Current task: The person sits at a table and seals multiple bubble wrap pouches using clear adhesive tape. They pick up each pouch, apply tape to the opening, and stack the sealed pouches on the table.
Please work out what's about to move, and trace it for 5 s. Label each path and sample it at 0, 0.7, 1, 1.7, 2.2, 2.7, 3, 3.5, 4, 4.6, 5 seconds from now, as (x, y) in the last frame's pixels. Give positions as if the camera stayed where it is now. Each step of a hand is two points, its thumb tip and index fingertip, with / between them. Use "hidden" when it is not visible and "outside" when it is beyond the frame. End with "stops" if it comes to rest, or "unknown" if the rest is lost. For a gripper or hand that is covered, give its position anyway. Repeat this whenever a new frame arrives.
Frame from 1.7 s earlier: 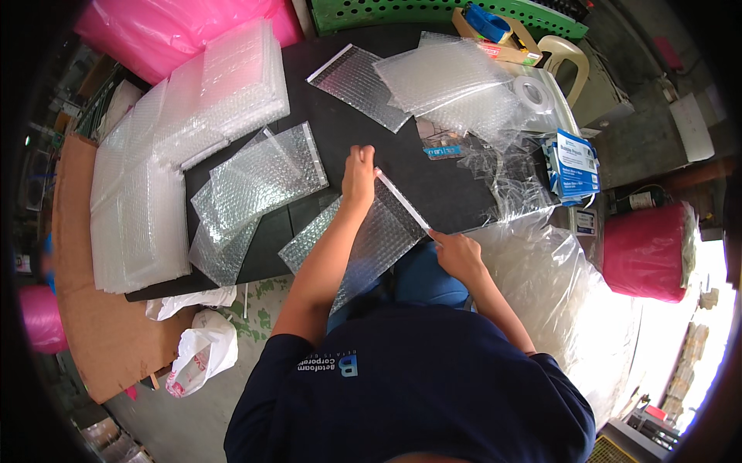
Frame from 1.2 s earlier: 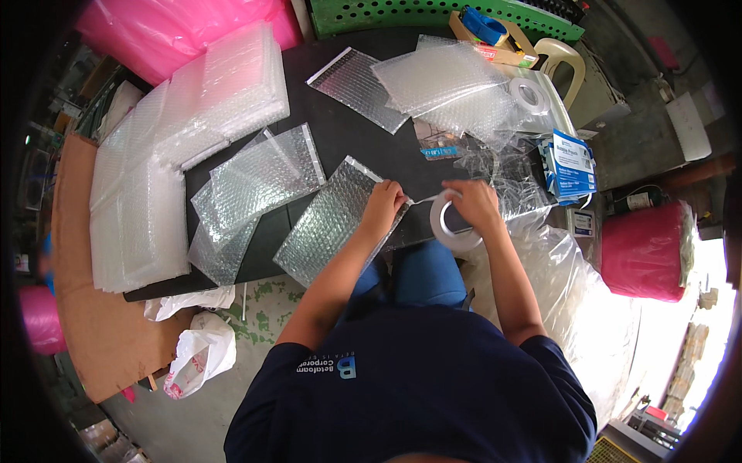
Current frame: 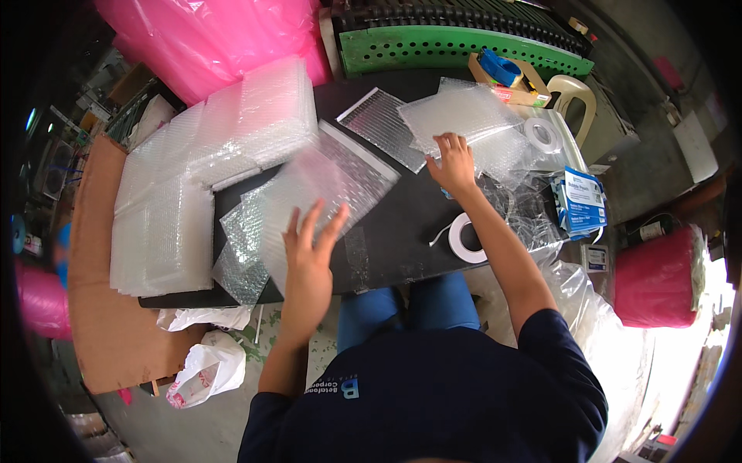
white tape roll: (471, 237) (472, 238) (478, 248) (462, 280) hidden hidden hidden hidden (473, 287) (483, 232) (483, 232)
clear bubble wrap pouch: (325, 203) (282, 226) stops
clear bubble wrap pouch: (454, 119) (371, 260) (376, 264) (377, 268) (380, 266) (380, 267) (380, 266) (381, 266) (368, 256) (364, 252) (365, 251)
left hand: (319, 256)/(347, 212) (339, 284)/(298, 270) (349, 291)/(326, 274) (406, 227)/(395, 203) (385, 202)/(374, 186) (385, 204)/(373, 187) (385, 204)/(374, 187) (383, 202)/(373, 188) (438, 240)/(401, 203) (429, 235)/(423, 230) (429, 237)/(424, 229)
right hand: (428, 159)/(435, 143) (461, 224)/(453, 214) (480, 231)/(470, 225) (463, 288)/(454, 264) (461, 268)/(449, 248) (467, 270)/(448, 250) (466, 268)/(448, 249) (464, 269)/(446, 250) (459, 274)/(444, 249) (435, 244)/(437, 244) (434, 244)/(438, 245)

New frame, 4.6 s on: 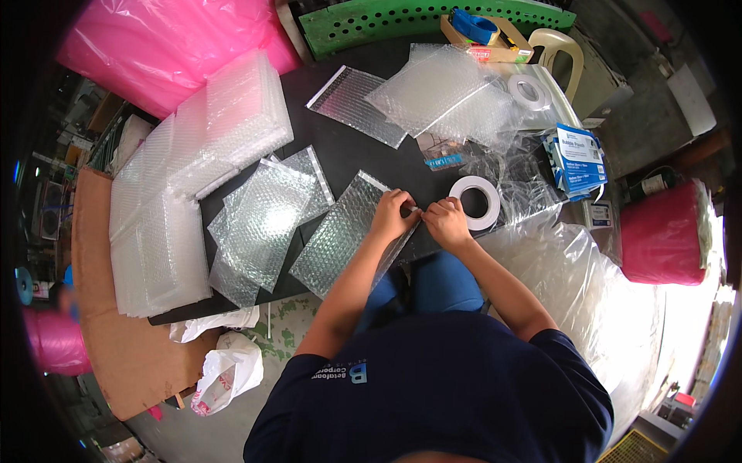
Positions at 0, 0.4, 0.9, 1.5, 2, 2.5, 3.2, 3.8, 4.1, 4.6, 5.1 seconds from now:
white tape roll: (474, 203) (474, 203) (474, 203) (474, 203) (472, 205) (461, 240) hidden hidden hidden (455, 287) (474, 204)
clear bubble wrap pouch: (352, 237) (353, 236) (352, 236) (235, 211) (241, 213) stops
clear bubble wrap pouch: (424, 91) (424, 91) (424, 91) (411, 105) (347, 246) (354, 254) (358, 252) (360, 250) (360, 250) (351, 248) (358, 255)
left hand: (418, 211)/(411, 206) (419, 213)/(412, 205) (396, 267)/(392, 224) (314, 207)/(293, 178) (390, 252)/(390, 232) (423, 246)/(425, 249) (369, 186)/(370, 185) (371, 187)/(370, 187) (371, 185)/(370, 185) (422, 223)/(398, 198) (411, 210)/(401, 210)
right hand: (426, 219)/(428, 219) (425, 219)/(429, 219) (429, 207)/(424, 204) (399, 143)/(394, 130) (467, 190)/(452, 179) (480, 232)/(472, 219) (432, 262)/(428, 245) (434, 259)/(427, 246) (437, 258)/(428, 246) (434, 255)/(425, 246) (433, 208)/(424, 198)

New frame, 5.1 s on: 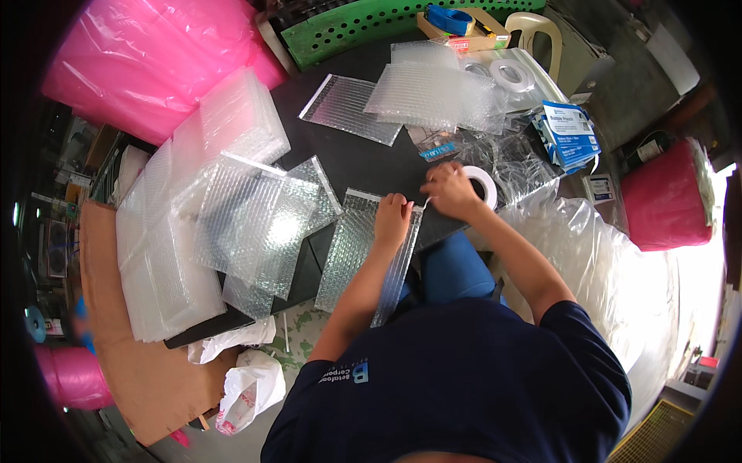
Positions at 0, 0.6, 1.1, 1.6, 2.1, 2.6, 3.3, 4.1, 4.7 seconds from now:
white tape roll: (473, 190) (469, 200) (469, 200) (469, 200) (470, 201) (468, 234) (465, 264) hidden hidden
clear bubble wrap pouch: (366, 255) (366, 253) (359, 251) (247, 225) (266, 232) stops
clear bubble wrap pouch: (419, 94) (419, 94) (419, 94) (416, 95) (369, 256) stops
left hand: (413, 204)/(403, 205) (417, 211)/(406, 205) (375, 270)/(385, 228) (325, 219)/(302, 203) (416, 241)/(394, 213) (432, 221)/(438, 225) (384, 197)/(384, 191) (412, 228)/(429, 236) (370, 208)/(372, 207)
right hand: (434, 198)/(424, 190) (426, 200)/(426, 201) (420, 176)/(417, 159) (457, 123)/(449, 108) (466, 187)/(448, 171) (485, 225)/(475, 211) (462, 268)/(457, 256) (458, 258)/(449, 240) (467, 273)/(458, 255)

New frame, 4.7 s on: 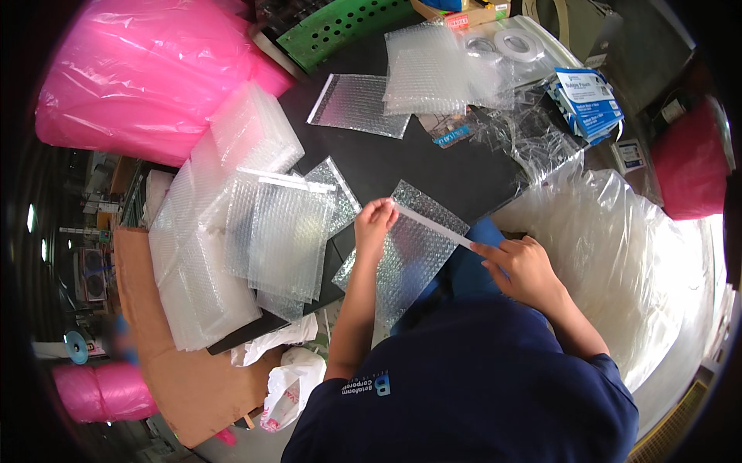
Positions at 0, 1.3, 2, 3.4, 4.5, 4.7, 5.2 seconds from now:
white tape roll: hidden hidden (494, 214) (491, 184) (501, 199) (488, 236) (474, 237)
clear bubble wrap pouch: (401, 249) (404, 251) (398, 250) (377, 232) (299, 241) stops
clear bubble wrap pouch: hidden hidden hidden (449, 71) (387, 250) (398, 256) (398, 256)
left hand: (388, 203)/(391, 202) (399, 185)/(398, 184) (441, 198)/(431, 196) (372, 275)/(383, 237) (430, 227)/(426, 218) (447, 219)/(450, 221) (432, 224)/(429, 218)
right hand: (488, 264)/(477, 246) (477, 251)/(473, 231) (479, 203)/(471, 192) (463, 118)/(456, 95) (515, 191)/(505, 180) (502, 224)/(493, 213) (487, 235)/(477, 224)

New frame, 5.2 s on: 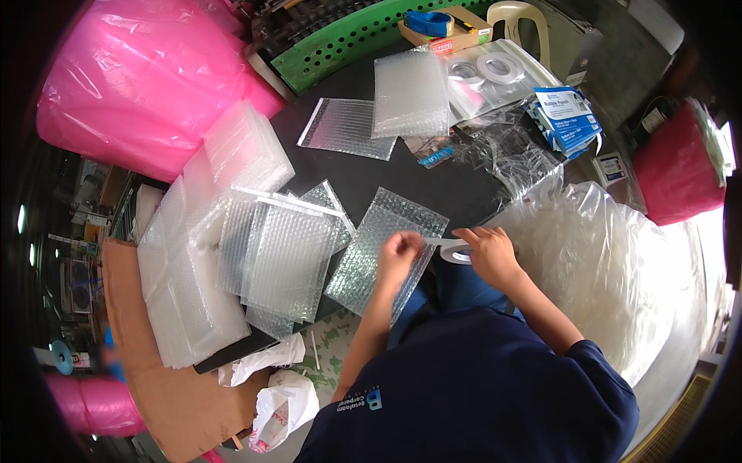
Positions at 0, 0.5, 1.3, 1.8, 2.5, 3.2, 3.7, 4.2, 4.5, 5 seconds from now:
white tape roll: (459, 251) (482, 265) hidden hidden (500, 249) (493, 236) (495, 179) (475, 175) stops
clear bubble wrap pouch: (386, 252) (386, 252) (400, 263) (399, 264) (394, 261) (389, 266) (381, 258) (293, 249) stops
clear bubble wrap pouch: (410, 94) (410, 94) (410, 94) (410, 94) (410, 94) (410, 94) (410, 94) (410, 94) (409, 91) (408, 177)
left hand: (418, 241)/(415, 235) (401, 223)/(396, 218) (390, 203)/(381, 190) (391, 203)/(380, 190) (453, 234)/(443, 230) (453, 236)/(443, 227) (392, 288)/(401, 246) (408, 162)/(396, 135) (448, 120)/(434, 97) (389, 234)/(394, 226)
right hand: (471, 248)/(461, 238) (479, 269)/(468, 253) (472, 258)/(455, 235) (471, 254)/(455, 232) (463, 242)/(459, 234) (479, 221)/(483, 220) (506, 141)/(497, 150) (477, 165)/(484, 152) (462, 167)/(484, 150) (481, 170)/(493, 147)

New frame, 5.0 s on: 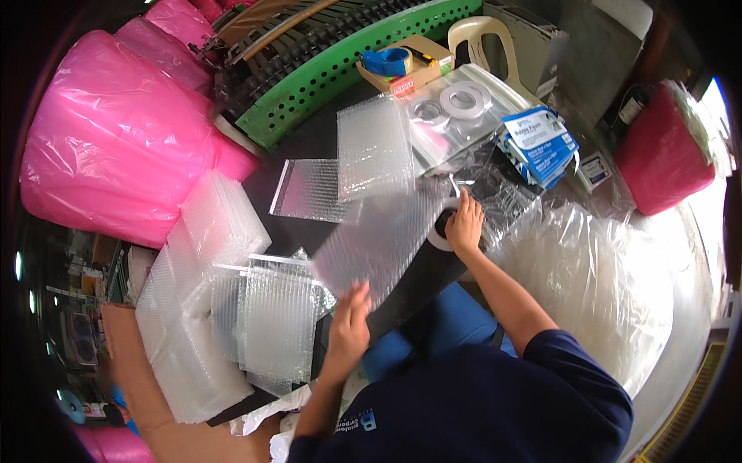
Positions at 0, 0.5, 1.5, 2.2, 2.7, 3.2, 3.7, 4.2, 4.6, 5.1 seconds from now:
white tape roll: (448, 225) (484, 238) hidden hidden hidden (472, 254) (471, 238) stops
clear bubble wrap pouch: (377, 245) (378, 291) (383, 295) (385, 293) (384, 294) (383, 296) (382, 295) (372, 297) (265, 317) (273, 321)
clear bubble wrap pouch: (376, 148) (376, 148) (376, 148) (376, 148) (376, 148) (376, 148) (376, 148) (376, 148) (381, 146) (371, 278)
left hand: (364, 305)/(367, 297) (374, 348)/(366, 338) (383, 235)/(381, 235) (382, 231)/(382, 232) (384, 230)/(379, 228) (423, 243)/(415, 245) (426, 244)/(414, 245) (391, 330)/(395, 295) (297, 324)/(283, 299) (402, 296)/(399, 271)
right hand: (455, 216)/(465, 190) (497, 240)/(496, 217) (457, 301)/(445, 281) (455, 286)/(444, 272) (454, 281)/(445, 273) (455, 241)/(453, 232) (437, 243)/(435, 243) (435, 232)/(428, 223) (403, 163)/(417, 162) (443, 246)/(436, 233)

